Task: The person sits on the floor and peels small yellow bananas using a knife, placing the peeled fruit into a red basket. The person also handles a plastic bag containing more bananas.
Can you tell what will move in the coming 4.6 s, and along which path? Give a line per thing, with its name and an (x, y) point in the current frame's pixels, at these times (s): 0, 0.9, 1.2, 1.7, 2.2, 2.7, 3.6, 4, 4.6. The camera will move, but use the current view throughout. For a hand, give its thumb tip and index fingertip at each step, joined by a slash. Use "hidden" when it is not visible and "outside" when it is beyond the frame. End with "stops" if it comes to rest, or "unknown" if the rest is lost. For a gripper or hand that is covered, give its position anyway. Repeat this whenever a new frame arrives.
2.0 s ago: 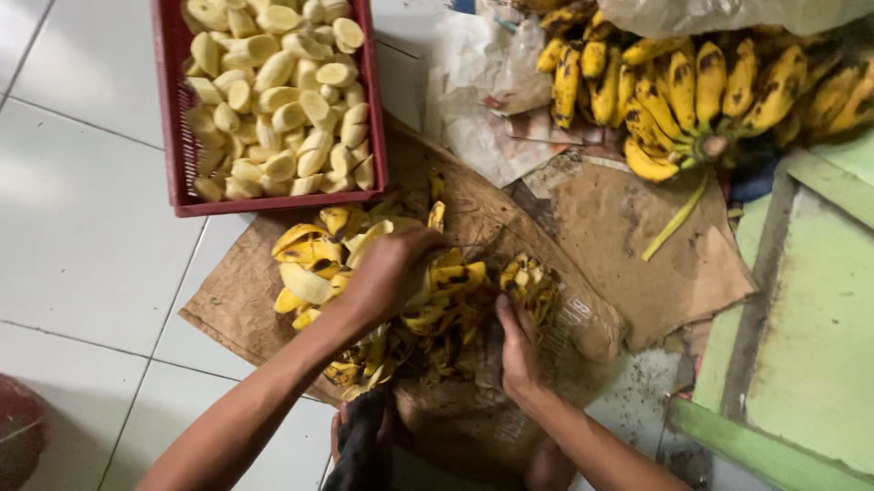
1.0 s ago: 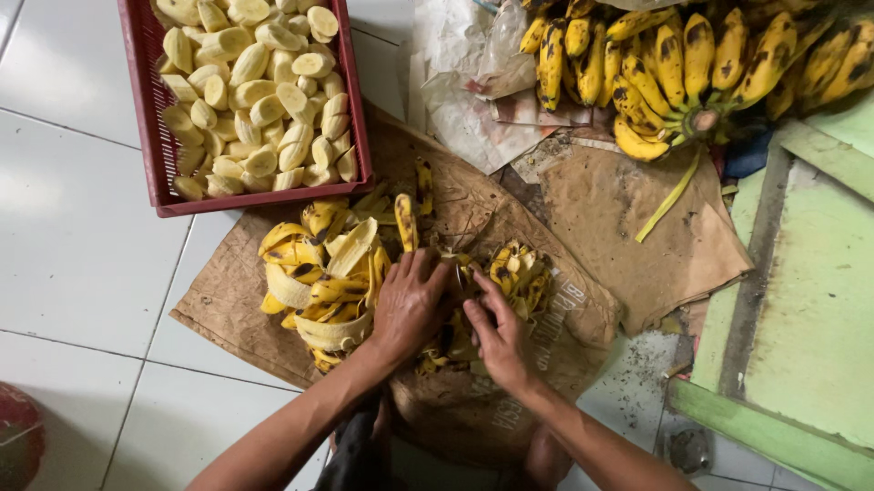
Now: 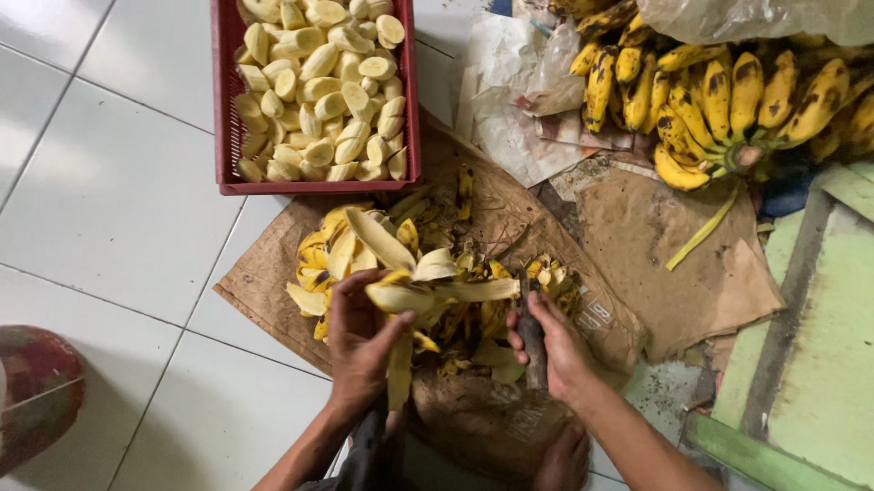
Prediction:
knife with dark handle: (530, 334) (501, 352) (455, 309) (427, 255) (449, 342) (473, 371) (468, 346) (452, 357) (423, 356)
small single banana: (402, 295) (440, 325) (441, 323) (426, 331) (420, 321) (422, 321) (412, 328) (335, 326) (377, 270)
left hand: (411, 317)/(381, 276) (458, 359)/(433, 309) (458, 356)/(443, 321) (436, 355)/(434, 336) (423, 346)/(413, 314) (424, 343)/(412, 313) (395, 344)/(392, 307) (351, 348)/(349, 299) (374, 287)/(388, 249)
right hand: (536, 293)/(525, 279) (477, 317)/(455, 294) (464, 319)/(442, 296) (434, 258)/(413, 232) (448, 363)/(441, 315) (464, 340)/(451, 304) (457, 326)/(440, 320) (449, 326)/(427, 303) (407, 319)/(419, 260)

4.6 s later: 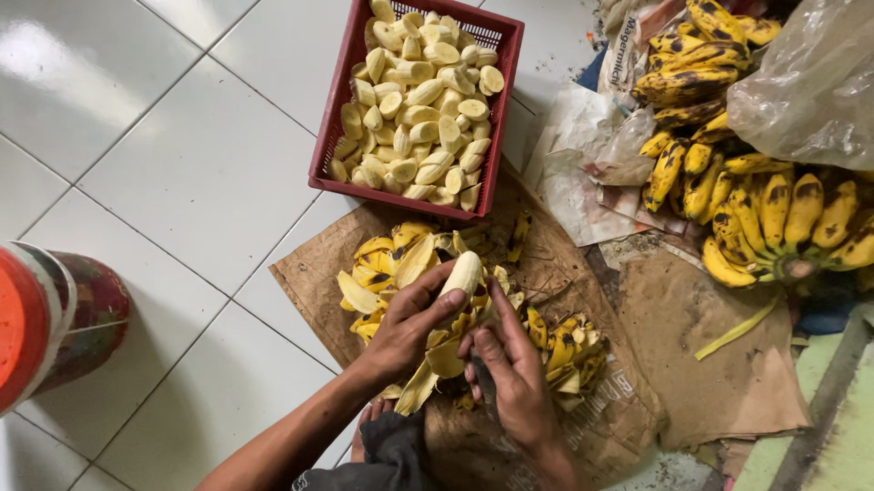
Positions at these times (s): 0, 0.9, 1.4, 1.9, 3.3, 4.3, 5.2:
knife with dark handle: (485, 371) (484, 326) (493, 317) (487, 319) (488, 315) (560, 346) (549, 353)
small single banana: (459, 281) (457, 206) (473, 232) (468, 243) (477, 242) (388, 51) (388, 51)
pile of banana peels: (399, 300) (399, 300) (399, 300) (399, 300) (399, 300) (399, 300) (445, 285)
left hand: (458, 295)/(469, 264) (451, 197)/(467, 210) (476, 240)/(480, 205) (475, 257)/(483, 227) (484, 249)/(496, 228) (398, 272)/(386, 233) (452, 278)/(464, 241)
right hand: (484, 331)/(494, 282) (482, 281)/(494, 248) (491, 271)/(510, 230) (485, 272)/(499, 234) (484, 267)/(491, 232) (568, 312)/(552, 294) (543, 321)/(538, 310)

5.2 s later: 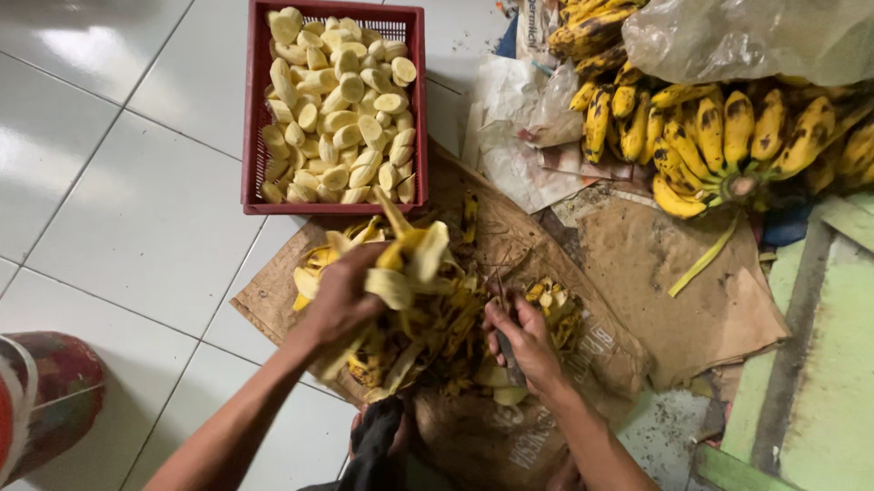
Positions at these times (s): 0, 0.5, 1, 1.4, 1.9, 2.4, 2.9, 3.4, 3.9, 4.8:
knife with dark handle: (505, 334) hidden hidden hidden hidden (560, 375) (607, 401) (649, 412) (709, 234) (809, 175)
pile of banana peels: (396, 293) (431, 322) (462, 363) (464, 348) (454, 338) (453, 323) (464, 320) (553, 242) stops
translucent plastic bag: (751, 41) (751, 41) (751, 41) (751, 41) (751, 41) (751, 41) (751, 41) (751, 41) (751, 41) outside
left hand: (392, 286)/(396, 248) (373, 303)/(382, 278) (426, 387)/(439, 368) (443, 356)/(456, 344) (439, 363)/(452, 352) (425, 327)/(432, 306) (474, 368)/(476, 311) (496, 268)/(504, 249) (605, 160)/(635, 136) outside
right hand: (490, 305)/(488, 295) (505, 320)/(491, 306) (530, 398)/(517, 389) (531, 361)/(524, 351) (512, 391)/(511, 353) (523, 386)/(545, 366) (594, 431)/(607, 386) (617, 411)/(614, 380) (686, 222)/(675, 216) (775, 173)/(779, 136)

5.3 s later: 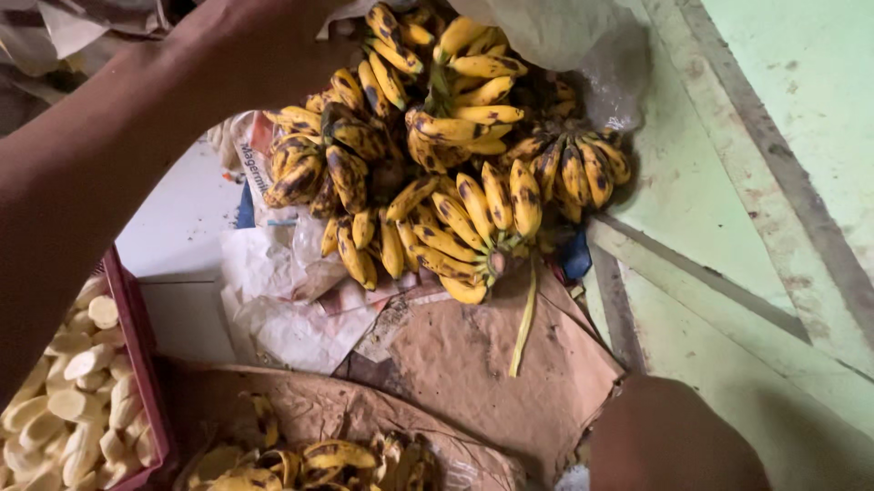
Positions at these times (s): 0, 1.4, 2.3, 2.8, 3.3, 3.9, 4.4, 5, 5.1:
translucent plastic bag: (546, 34) outside outside outside outside outside outside outside outside
yellow banana bunch: (464, 98) (464, 98) (443, 88) (416, 140) stops
dark-spotted banana bunch: hidden hidden (479, 26) (479, 26) (479, 26) (459, 36) (464, 64) stops
left hand: (322, 70)/(338, 15) (378, 52)/outside (388, 40)/outside (395, 20)/outside (389, 37)/outside (385, 70)/outside (379, 71)/outside (362, 82)/outside (359, 66)/outside
right hand: (437, 393)/(436, 346) (480, 321)/(494, 318) (406, 137)/(425, 114) (443, 175)/(448, 154) (483, 109)/(522, 68) (495, 62)/(509, 52) (498, 117)/(525, 71) (496, 68)/(515, 60) (494, 64)/(520, 58)

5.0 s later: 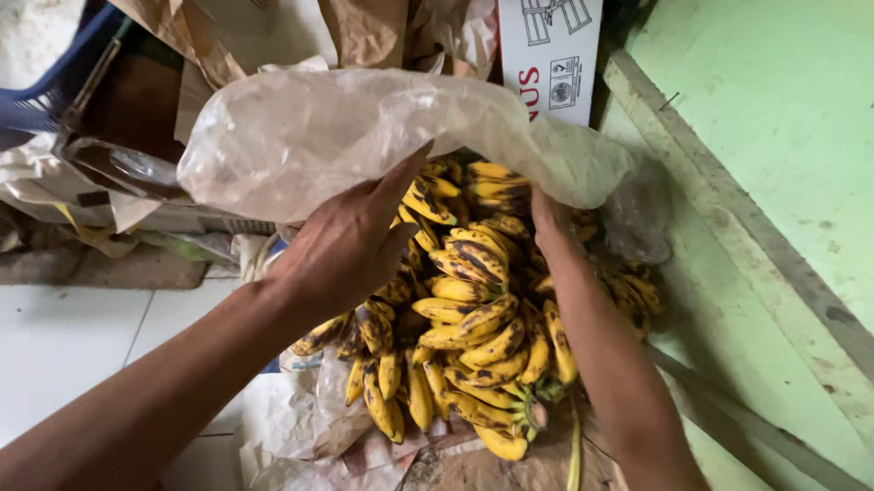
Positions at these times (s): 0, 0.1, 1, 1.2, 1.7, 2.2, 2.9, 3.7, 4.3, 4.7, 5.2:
translucent plastic bag: (389, 130) (384, 122) (334, 106) (353, 107) (353, 124) (371, 127) (393, 137) (378, 153) (419, 263) stops
dark-spotted banana bunch: (500, 191) (503, 190) (548, 206) (536, 261) (521, 285) (522, 283) (534, 279) stops
small banana bunch: (575, 227) (575, 227) (575, 227) (575, 227) (575, 227) (575, 227) (557, 218) (650, 267) outside outside outside
left hand: (410, 236)/(426, 139) (408, 224)/(425, 125) (383, 213)/(419, 102) (394, 215)/(423, 101) (417, 220)/(429, 106) (415, 221)/(426, 106) (432, 224)/(440, 117) (436, 265)/(442, 165) outside outside outside
right hand: (533, 174)/(551, 164) (531, 170)/(557, 162) (587, 205)/(583, 175) (556, 301)/(539, 261) (549, 348)/(559, 326) (546, 343)/(554, 328) (558, 204)/(569, 195) (722, 251)/(693, 237) outside outside outside

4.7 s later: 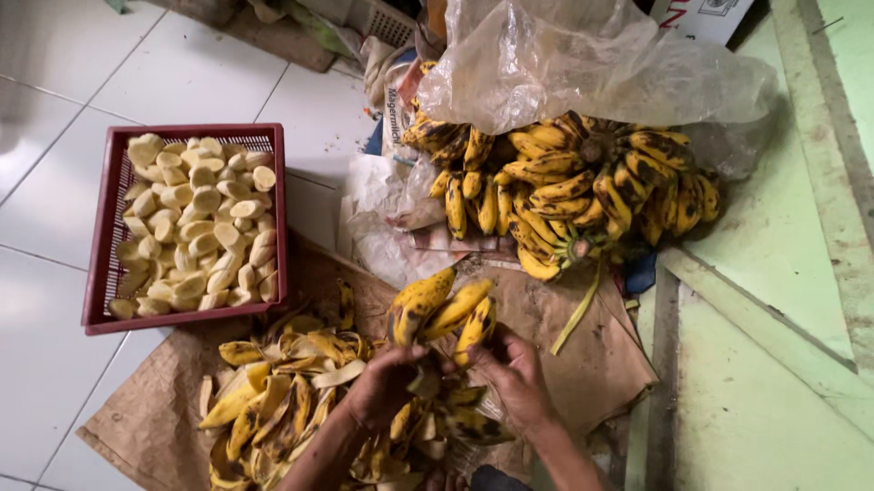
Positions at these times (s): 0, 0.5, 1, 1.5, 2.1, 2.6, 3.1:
translucent plastic bag: (580, 75) (580, 75) (580, 75) outside (566, 66) (584, 62) (631, 78)
small banana bunch: (444, 321) (441, 345) (435, 235) (527, 77) hidden hidden hidden
left hand: (424, 345)/(443, 356) (425, 369)/(434, 356) (454, 266)/(428, 235) (550, 140)/(545, 88) (528, 145)/(531, 123) (535, 156)/(532, 131) (511, 267)/(498, 221)
right hand: (473, 348)/(468, 335) (473, 350)/(468, 345) (528, 263)/(526, 250) (627, 18)/outside (554, 43)/(564, 36) (571, 54)/(577, 49) (600, 204)/(608, 170)

